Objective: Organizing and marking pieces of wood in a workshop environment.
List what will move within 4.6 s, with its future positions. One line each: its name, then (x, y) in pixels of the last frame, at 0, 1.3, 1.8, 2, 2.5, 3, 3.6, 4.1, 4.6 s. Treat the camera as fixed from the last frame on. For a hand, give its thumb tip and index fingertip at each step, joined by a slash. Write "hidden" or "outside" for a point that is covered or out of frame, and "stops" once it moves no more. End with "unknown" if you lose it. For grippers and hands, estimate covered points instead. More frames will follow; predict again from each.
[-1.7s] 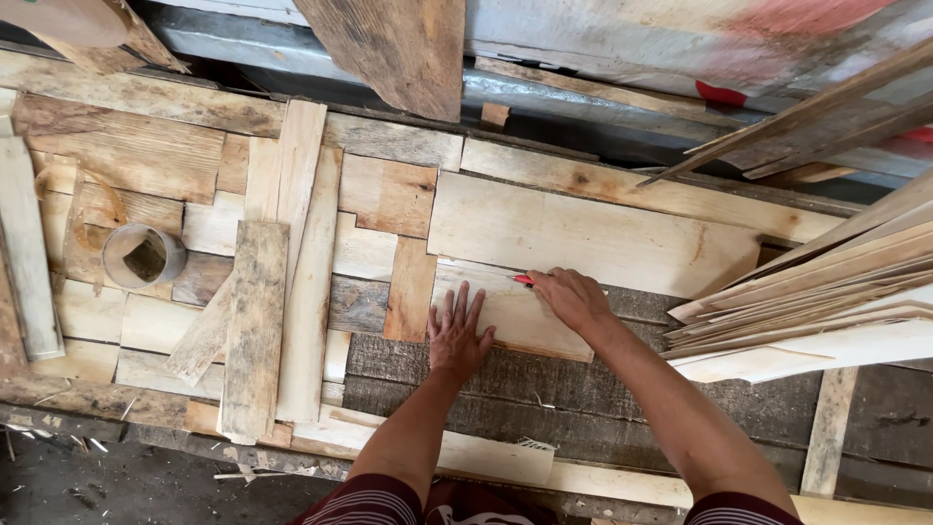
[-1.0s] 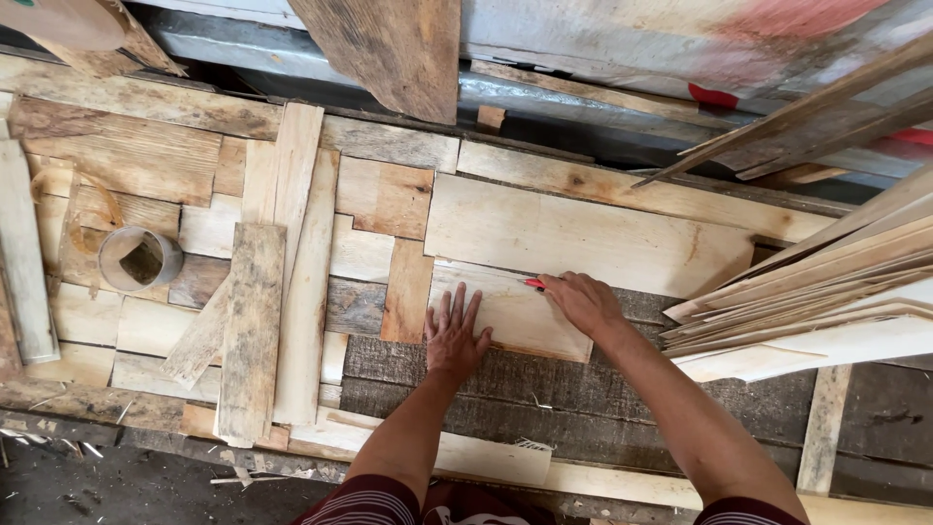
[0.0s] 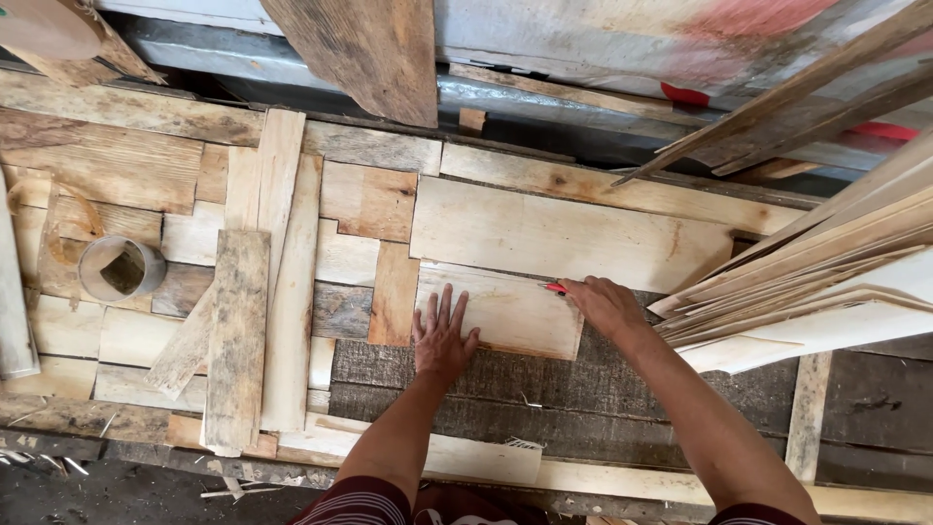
red utility knife: (557, 287) (606, 292) (513, 283) (497, 282) (511, 291) (571, 323) stops
thin wood sliver: hidden hidden (466, 268) (466, 268) (472, 277) (509, 374) stops
right hand: (565, 287)/(577, 287) (617, 290)/(631, 290) (519, 292)/(518, 282) (506, 293)/(507, 276) (518, 299)/(519, 294) (565, 333)/(575, 313) (570, 330)/(579, 318) stops

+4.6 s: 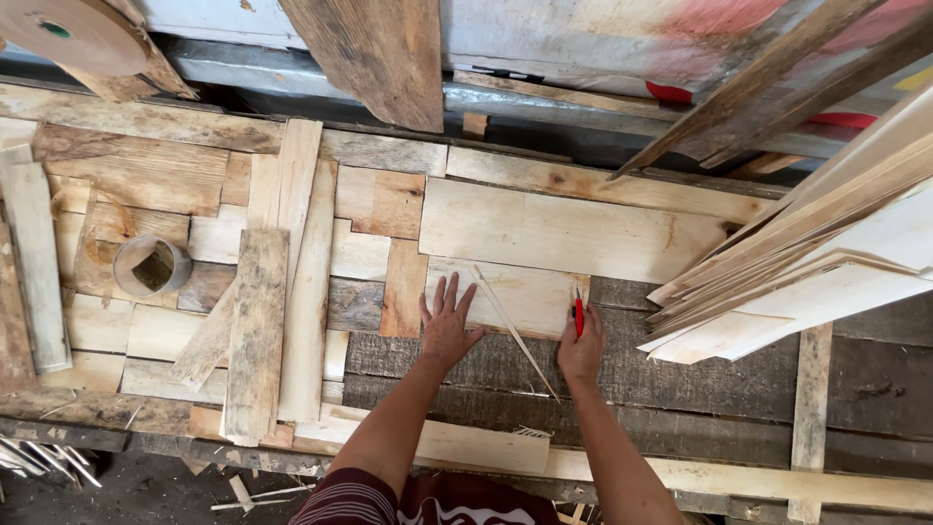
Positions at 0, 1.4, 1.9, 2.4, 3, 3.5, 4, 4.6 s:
red utility knife: (579, 315) (538, 332) (531, 347) (516, 394) (472, 471) (450, 506) (530, 433) (547, 388)
thin wood sliver: (516, 334) (516, 334) (508, 360) (483, 429) outside hidden hidden hidden
left hand: (489, 332)/(473, 284) (481, 342)/(481, 306) (476, 341)/(480, 315) (463, 376)/(453, 385) (436, 439)/(425, 449) (398, 487)/(390, 488) (455, 436)/(456, 424) (466, 414)/(460, 384)
right hand: (571, 317)/(580, 306) (533, 338)/(541, 327) (532, 361)/(538, 352) (512, 409)/(515, 399) (465, 494)/(466, 481) (440, 520)/(447, 503) (523, 446)/(524, 423) (548, 402)/(548, 388)

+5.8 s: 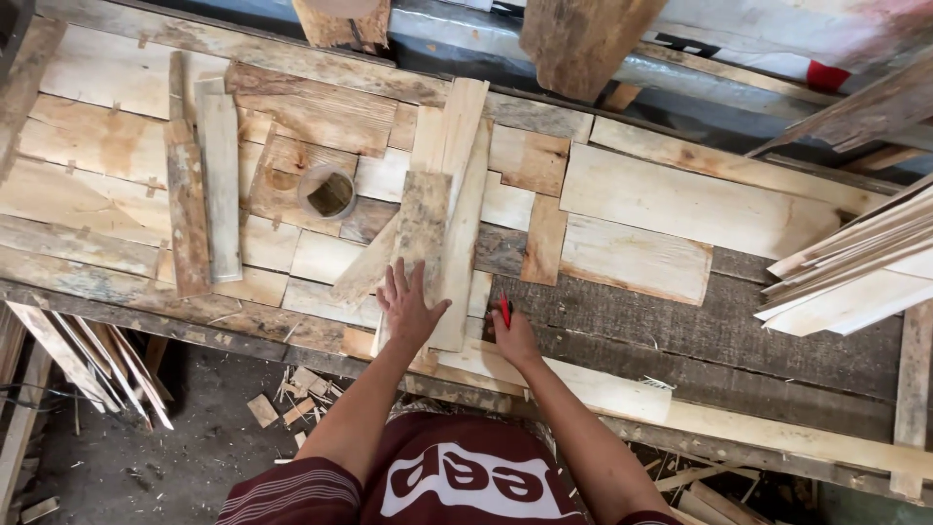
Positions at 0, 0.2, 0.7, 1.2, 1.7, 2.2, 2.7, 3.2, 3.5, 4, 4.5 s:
red utility knife: (506, 309) (493, 302) (480, 293) (517, 307) (566, 323) (563, 317) (620, 322) (651, 350) (734, 351) (774, 340) (769, 338)
long wide pale veneer sheet: (464, 233) (464, 233) (464, 237) (468, 246) (509, 248) (495, 263) (469, 230) (514, 256) (584, 283) (616, 261) (626, 259)
mottled gray-brown plank: (418, 251) (417, 254) (410, 251) (384, 257) (389, 265) stops
left hand: (448, 305)/(419, 261) (439, 305)/(410, 261) (431, 297)/(399, 260) (409, 289)/(381, 257) (477, 285)/(463, 271) (478, 302)/(484, 302) (481, 286)/(480, 292) (537, 306)/(536, 309) (558, 296)/(562, 299) (604, 284)/(601, 284) (609, 290)/(609, 306)
right hand: (495, 311)/(493, 305) (483, 303)/(482, 296) (464, 298)/(466, 300) (502, 306)/(502, 301) (547, 320)/(545, 312) (538, 316)/(550, 316) (602, 307)/(609, 303) (627, 335)/(635, 323) (706, 338)/(712, 328) (739, 329)/(739, 322) (728, 342)/(748, 334)

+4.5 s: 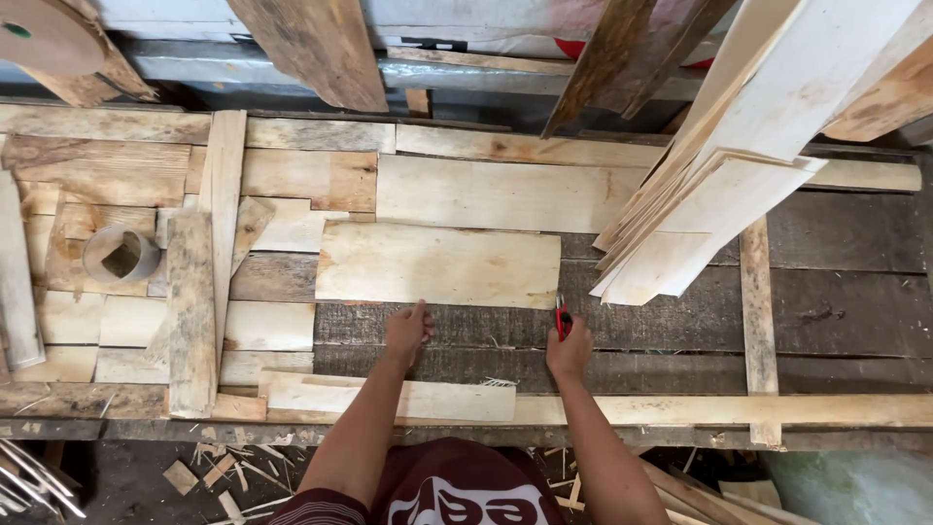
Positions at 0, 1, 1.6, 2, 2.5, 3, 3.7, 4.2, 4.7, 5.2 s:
red utility knife: (563, 322) (568, 327) (617, 354) stops
bundle of pale veneer sheets: (722, 146) (722, 146) (722, 146) (722, 121) (708, 114) (719, 117) (715, 118) (783, 142) (825, 164) (896, 174)
left hand: (423, 301)/(430, 316) (535, 300)/(525, 296) (709, 262)/(650, 190) (720, 252)/(671, 194) (707, 247)/(649, 204) (714, 242)/(662, 201) (714, 243)/(661, 205) (734, 263)/(692, 233) (775, 289)/(738, 254) (859, 294)/(819, 259)
right hand: (553, 329)/(572, 317) (548, 341)/(583, 318) (726, 249)/(792, 221) (730, 240)/(737, 201) (808, 180)/(769, 158) (799, 166)/(753, 153) (784, 164)/(733, 160) (823, 217)/(779, 200) (863, 243)/(821, 224) outside/(892, 233)

